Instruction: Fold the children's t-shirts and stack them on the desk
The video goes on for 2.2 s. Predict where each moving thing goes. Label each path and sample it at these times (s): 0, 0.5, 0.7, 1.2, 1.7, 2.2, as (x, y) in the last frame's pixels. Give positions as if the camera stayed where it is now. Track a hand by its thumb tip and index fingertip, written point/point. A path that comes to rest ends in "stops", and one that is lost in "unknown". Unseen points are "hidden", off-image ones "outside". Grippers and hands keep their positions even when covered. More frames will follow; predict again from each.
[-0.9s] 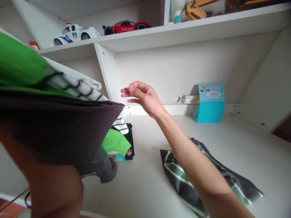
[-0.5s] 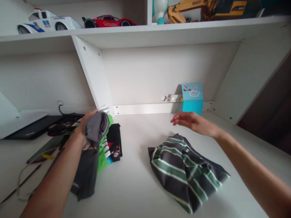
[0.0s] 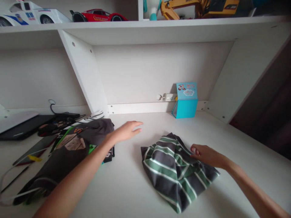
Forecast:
green and grey striped t-shirt: (177, 170) (176, 172) (176, 164) (164, 163) (166, 150) (162, 155)
left hand: (141, 130)/(143, 124) (175, 148)/(174, 142) (165, 132)/(165, 133) (146, 150)/(148, 144) (141, 130)/(138, 133) (132, 157)/(123, 159)
right hand: (191, 155)/(193, 155) (200, 165)/(201, 167) (202, 152)/(203, 154) (192, 142)/(188, 138) (217, 120)/(217, 120) (189, 165)/(179, 152)

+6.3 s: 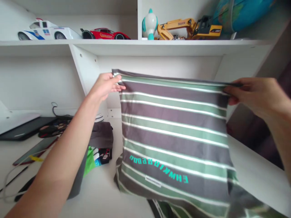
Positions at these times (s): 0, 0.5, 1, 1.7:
green and grey striped t-shirt: (173, 148) (169, 154) (166, 158) (166, 158)

